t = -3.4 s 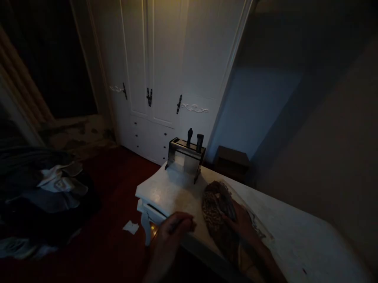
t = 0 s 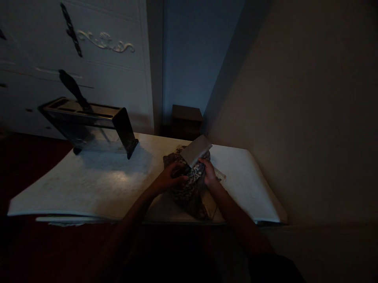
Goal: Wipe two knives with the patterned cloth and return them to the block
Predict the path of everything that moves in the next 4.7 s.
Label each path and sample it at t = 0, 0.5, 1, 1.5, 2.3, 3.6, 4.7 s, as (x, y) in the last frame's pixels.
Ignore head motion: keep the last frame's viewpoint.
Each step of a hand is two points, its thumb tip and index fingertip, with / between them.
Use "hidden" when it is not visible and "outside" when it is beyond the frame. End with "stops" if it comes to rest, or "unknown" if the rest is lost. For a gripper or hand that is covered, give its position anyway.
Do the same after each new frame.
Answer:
black-handled cleaver: (193, 154) (190, 143) (192, 139) (197, 143) (189, 146) (190, 143) (194, 145)
patterned cloth: (190, 185) (197, 176) (193, 172) (194, 172) (194, 176) (195, 178) (192, 179)
left hand: (188, 177)/(184, 166) (187, 161)/(186, 155) (185, 165)/(185, 158) (185, 165)/(184, 160) (185, 162)/(184, 157) (185, 162)/(184, 156) (186, 165)/(187, 157)
right hand: (197, 160)/(198, 158) (206, 153)/(208, 151) (188, 152)/(188, 142) (186, 153)/(185, 144) (198, 150)/(204, 142) (191, 156)/(188, 158) (193, 155)/(190, 150)

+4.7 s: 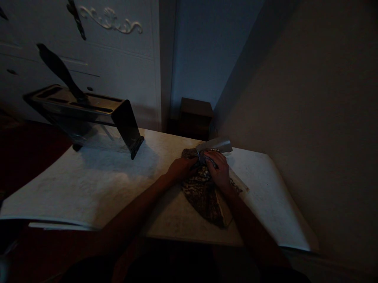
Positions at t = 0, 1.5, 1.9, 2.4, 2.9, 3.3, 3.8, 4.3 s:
right hand: (207, 160)/(203, 154) (213, 157)/(216, 150) (217, 154)/(221, 151) (209, 159)/(213, 152) (207, 162)/(211, 157) (213, 155)/(213, 152) (226, 152)/(222, 151) (239, 155)/(233, 154)

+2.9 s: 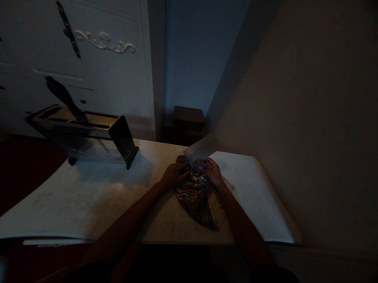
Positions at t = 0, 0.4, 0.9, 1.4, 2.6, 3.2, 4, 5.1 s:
black-handled cleaver: (197, 152) (196, 151) (197, 154) (196, 151) (199, 161) (194, 158) (194, 161) (186, 149)
patterned cloth: (200, 193) (199, 190) (200, 189) (202, 187) (202, 186) (205, 187) (207, 187) (203, 189)
left hand: (189, 172)/(189, 164) (189, 171)/(189, 163) (188, 172)/(188, 166) (187, 171)/(186, 164) (187, 178)/(188, 168) (181, 175)/(182, 166) (183, 176)/(182, 169) (181, 161)/(184, 166)
right hand: (199, 168)/(203, 162) (203, 160)/(204, 158) (215, 157)/(212, 156) (227, 159)/(222, 159) (222, 158)/(224, 154) (228, 159)/(224, 159) (225, 158)/(221, 156) (218, 159)/(218, 156)

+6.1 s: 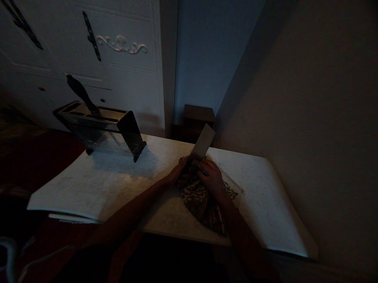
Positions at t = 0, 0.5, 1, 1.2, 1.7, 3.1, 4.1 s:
black-handled cleaver: (200, 147) (204, 151) (211, 153) (201, 163) (200, 163) (200, 162) (200, 153)
left hand: (186, 155)/(189, 172) (195, 169)/(187, 173) (194, 177)/(188, 177) (194, 180)/(187, 179) (192, 180)/(187, 176) (187, 176)/(181, 176) (193, 172)/(185, 173)
right hand: (199, 170)/(195, 164) (215, 163)/(218, 153) (200, 170)/(195, 160) (210, 164)/(208, 151) (221, 159)/(225, 151) (230, 157)/(227, 154) (212, 160)/(211, 156)

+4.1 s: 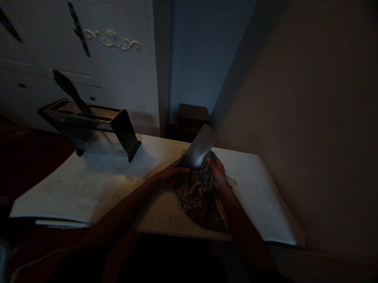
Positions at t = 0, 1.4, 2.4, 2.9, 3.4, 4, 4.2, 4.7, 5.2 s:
black-handled cleaver: (196, 152) (194, 142) (216, 147) (214, 143) (203, 134) (210, 138) (210, 137) (211, 145) (211, 144)
patterned cloth: (200, 192) (197, 196) (197, 193) (198, 194) (197, 193) (196, 198) stops
left hand: (189, 170)/(182, 172) (189, 166)/(188, 159) (193, 170)/(192, 164) (192, 169)/(192, 166) (193, 165)/(192, 163) (194, 171)/(197, 163) (194, 173)/(194, 170) (199, 176)/(198, 167) (190, 168)/(190, 166)
right hand: (208, 158)/(207, 155) (192, 166)/(192, 161) (205, 159)/(208, 157) (205, 159)/(208, 158) (213, 157)/(202, 156) (196, 168)/(196, 160) (196, 165)/(198, 159) (203, 159)/(203, 158) (209, 158)/(210, 160)

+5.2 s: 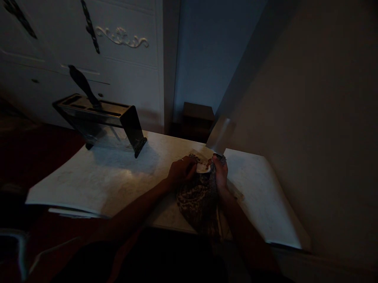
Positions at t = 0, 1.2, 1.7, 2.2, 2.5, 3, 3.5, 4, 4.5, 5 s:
black-handled cleaver: (217, 142) (214, 141) (217, 142) (220, 142) (208, 142) (203, 141) (206, 144) (197, 140) (193, 136) (208, 141)
left hand: (195, 166)/(194, 163) (202, 174)/(203, 166) (197, 169)/(196, 160) (201, 172)/(198, 162) (198, 177)/(196, 165) (194, 169)/(194, 161) (194, 170)/(195, 161) (194, 166)/(194, 160) (192, 162)/(190, 163) (194, 166)/(194, 169)
right hand: (215, 156)/(215, 158) (215, 157)/(211, 157) (214, 157)/(213, 156) (211, 158)/(211, 155) (200, 164)/(201, 159) (206, 159)/(206, 157) (198, 166)/(201, 157) (205, 160)/(205, 159) (222, 156)/(214, 156) (223, 155)/(208, 156)

